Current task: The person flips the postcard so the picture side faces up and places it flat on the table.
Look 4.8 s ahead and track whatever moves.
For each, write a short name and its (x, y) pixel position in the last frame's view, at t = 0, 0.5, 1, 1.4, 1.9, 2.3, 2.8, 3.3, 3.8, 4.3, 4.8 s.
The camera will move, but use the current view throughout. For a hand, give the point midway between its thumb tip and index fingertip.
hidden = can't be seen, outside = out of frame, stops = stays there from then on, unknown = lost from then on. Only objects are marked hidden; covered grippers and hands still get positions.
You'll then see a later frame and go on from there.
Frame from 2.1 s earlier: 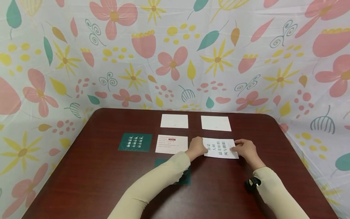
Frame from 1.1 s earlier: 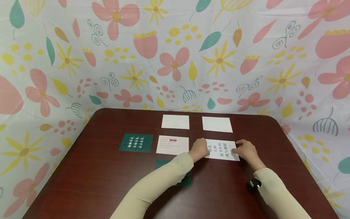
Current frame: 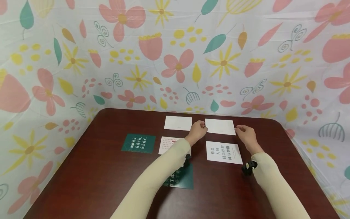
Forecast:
right hand: (243, 127) (243, 125) (239, 125) (239, 125) (240, 125) (240, 123) (241, 120) (243, 118) (240, 122) (238, 126) (237, 129)

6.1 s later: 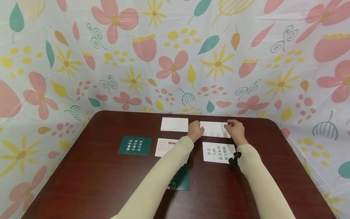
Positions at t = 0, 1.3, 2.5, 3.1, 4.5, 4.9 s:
left hand: (206, 127) (182, 116) (170, 118) (167, 120) (169, 117) (169, 116)
right hand: (232, 123) (201, 118) (195, 121) (194, 121) (197, 119) (200, 117)

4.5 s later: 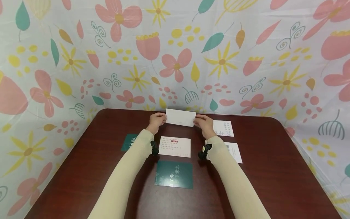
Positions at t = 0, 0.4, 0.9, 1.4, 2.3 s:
green postcard with four large characters and white back: (180, 118) (180, 118) (180, 120) (179, 121) (178, 125)
left hand: (172, 115) (172, 114) (172, 117) (173, 119) (172, 124)
right hand: (201, 117) (203, 116) (201, 118) (198, 121) (196, 125)

